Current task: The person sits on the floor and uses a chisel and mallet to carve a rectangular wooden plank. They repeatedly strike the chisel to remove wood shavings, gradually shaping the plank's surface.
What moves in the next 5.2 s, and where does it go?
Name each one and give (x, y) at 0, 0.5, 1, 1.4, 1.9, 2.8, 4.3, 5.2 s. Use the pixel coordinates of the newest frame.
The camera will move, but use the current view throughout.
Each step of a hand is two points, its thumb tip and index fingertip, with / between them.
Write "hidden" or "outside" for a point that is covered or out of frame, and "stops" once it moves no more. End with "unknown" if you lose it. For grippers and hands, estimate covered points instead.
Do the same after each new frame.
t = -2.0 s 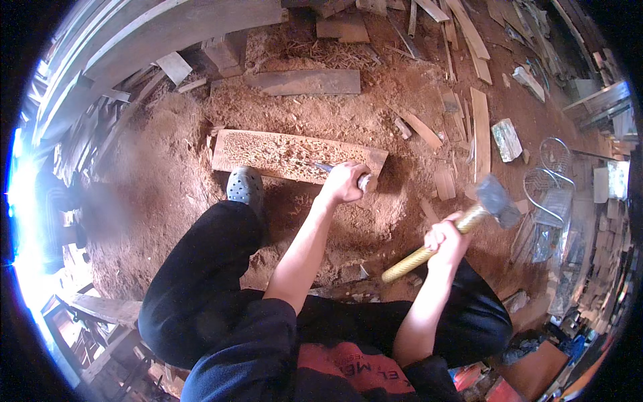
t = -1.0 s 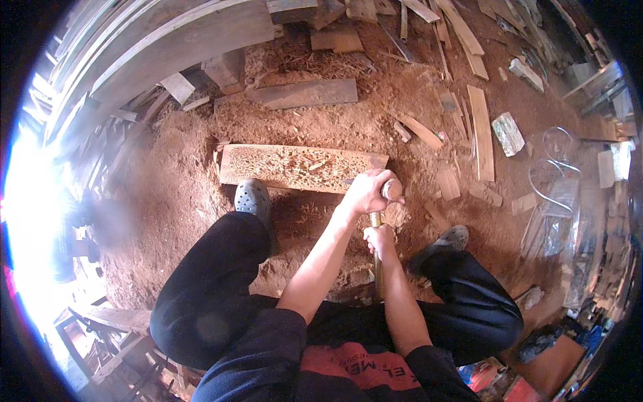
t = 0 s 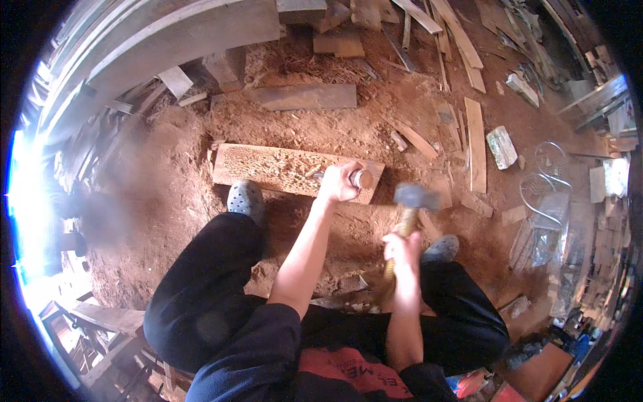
wooden-handled chisel: (342, 178) (341, 174) (340, 176) (316, 167) (311, 161) (357, 188) (353, 187) (328, 171)
metal-headed mallet with yellow handle: (405, 231) (387, 211) (376, 208) (383, 226) (370, 235) (367, 219) (409, 222) (365, 184)
left hand: (361, 179)/(359, 172) (357, 178)/(357, 170) (359, 178)/(358, 170) (334, 170)/(329, 162) (330, 164)/(322, 161) (374, 194)/(372, 185) (369, 191)/(365, 182) (349, 183)/(343, 174)
right hand: (387, 235)/(393, 233) (379, 223)/(383, 220) (364, 212)/(372, 217) (373, 230)/(379, 231) (356, 234)/(363, 234) (358, 221)/(364, 228) (391, 219)/(393, 224) (356, 186)/(367, 187)

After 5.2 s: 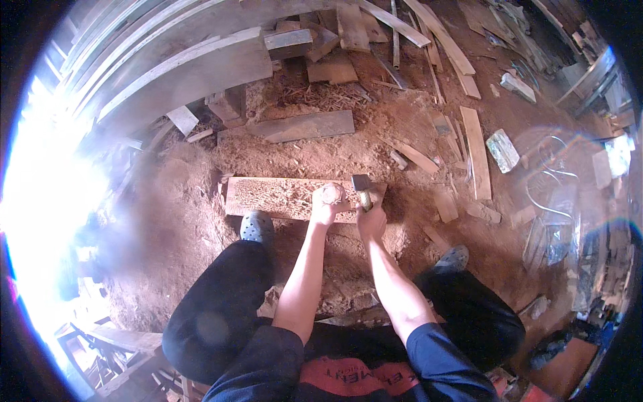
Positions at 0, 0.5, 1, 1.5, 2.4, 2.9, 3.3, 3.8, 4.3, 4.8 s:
metal-headed mallet with yellow handle: (367, 206) (376, 217) stops
right hand: (360, 208)/(371, 208) (391, 202)/(393, 194) (501, 298)/(493, 296) (557, 300)/(550, 278) (567, 254)/(557, 229) (569, 248)/(549, 225) (554, 244)/(550, 227) (518, 280)/(508, 288) (556, 299)/(543, 288) (566, 303)/(556, 290)

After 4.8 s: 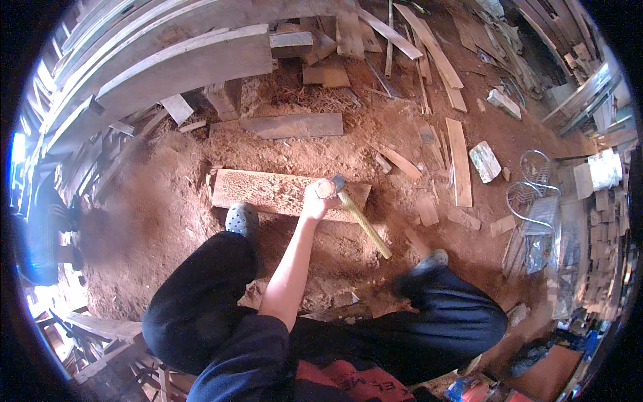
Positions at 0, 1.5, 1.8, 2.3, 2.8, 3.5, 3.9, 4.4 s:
wooden-handled chisel: (323, 191) (308, 178) (306, 190) (290, 178) (299, 178) (322, 187) (321, 190) (292, 179)
metal-headed mallet with yellow handle: (359, 215) (359, 215) (359, 215) (359, 215) (359, 215) (358, 213) (348, 224) (366, 229)
left hand: (338, 203)/(333, 194) (330, 173)/(318, 172) (325, 184)/(313, 184) (309, 178)/(300, 178) (319, 178)/(310, 173) (338, 190)/(329, 185) (336, 190)/(330, 185) (313, 181)/(302, 179)
right hand: (547, 302)/(536, 291) (550, 301)/(539, 290) (550, 296)/(539, 285) (548, 296)/(535, 285) (520, 336)/(507, 325) (357, 229)/(373, 222) (349, 236)/(352, 236) (353, 245)/(355, 241)

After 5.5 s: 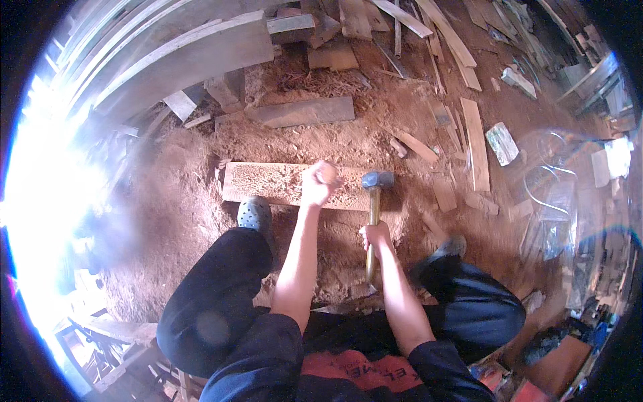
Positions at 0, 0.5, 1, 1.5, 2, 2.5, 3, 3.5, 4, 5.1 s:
wooden-handled chisel: (323, 176) (354, 200) (353, 198) (354, 197) (354, 199) (359, 194) (365, 206) (367, 204) (362, 205) (356, 195)
left hand: (344, 182)/(336, 176) (368, 206)/(365, 195) (370, 206)/(366, 193) (369, 206)/(365, 192) (374, 206)/(369, 194) (376, 202)/(370, 191) (383, 213)/(386, 203) (380, 212)/(384, 201) (377, 212)/(381, 202) (374, 205)/(372, 190)
right hand: (361, 229)/(364, 231) (359, 228)/(360, 228) (361, 213)/(371, 210) (360, 211)/(367, 212) (364, 223)/(365, 231) (365, 223)/(372, 225) (370, 217)/(374, 216) (366, 212)/(366, 213) (362, 216)/(363, 222) (362, 226)/(368, 227)

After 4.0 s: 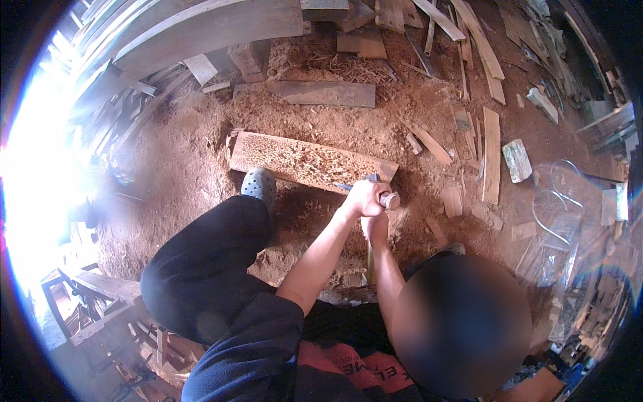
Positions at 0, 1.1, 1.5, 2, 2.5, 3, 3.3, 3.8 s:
wooden-handled chisel: (368, 194) (363, 183) (354, 190) (355, 189) (348, 185) (350, 183) (309, 157) (348, 176)
metal-headed mallet with yellow handle: (372, 223) (372, 223) (372, 222) (444, 225) (410, 222) (403, 220) (392, 232) (377, 233)
left hand: (381, 204)/(387, 194) (380, 195)/(380, 180) (371, 201)/(371, 189) (370, 193)/(372, 185) (366, 191)/(368, 181) (367, 190)/(365, 181) (333, 165)/(325, 162) (357, 180)/(354, 175)
right hand: (365, 206)/(365, 212) (364, 216)/(369, 218) (361, 209)/(367, 215) (425, 220)/(434, 220) (394, 228)/(401, 224) (385, 223)/(388, 228) (383, 236)/(385, 241) (371, 236)/(370, 240)

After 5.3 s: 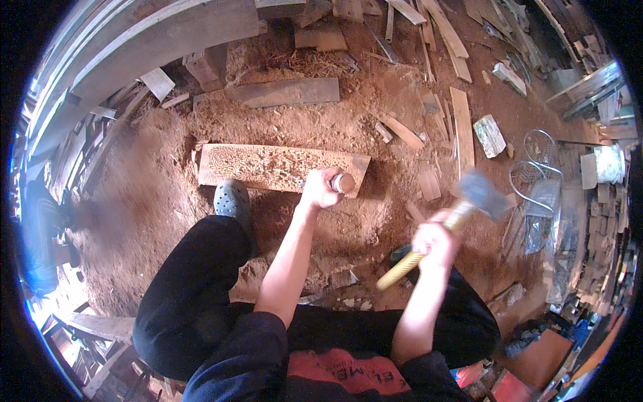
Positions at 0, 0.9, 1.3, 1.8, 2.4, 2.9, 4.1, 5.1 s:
wooden-handled chisel: (331, 184) (328, 187) (233, 178) (333, 182) (331, 186) (330, 186) (330, 183) (319, 177)
metal-headed mallet with yellow handle: (448, 225) (390, 218) (357, 222) (357, 227) (358, 227) (357, 227) (402, 231) (363, 225)
left hand: (342, 192)/(342, 179) (343, 191)/(342, 180) (246, 169)/(237, 164) (349, 187)/(347, 176) (351, 196)/(348, 182) (350, 194)/(344, 182) (343, 188)/(343, 178) (331, 183)/(329, 170)
right hand: (423, 224)/(434, 223) (369, 225)/(370, 230) (354, 227)/(358, 229) (351, 228)/(352, 234) (350, 229)/(352, 235) (350, 228)/(352, 234) (388, 225)/(393, 226) (355, 232)/(358, 235)

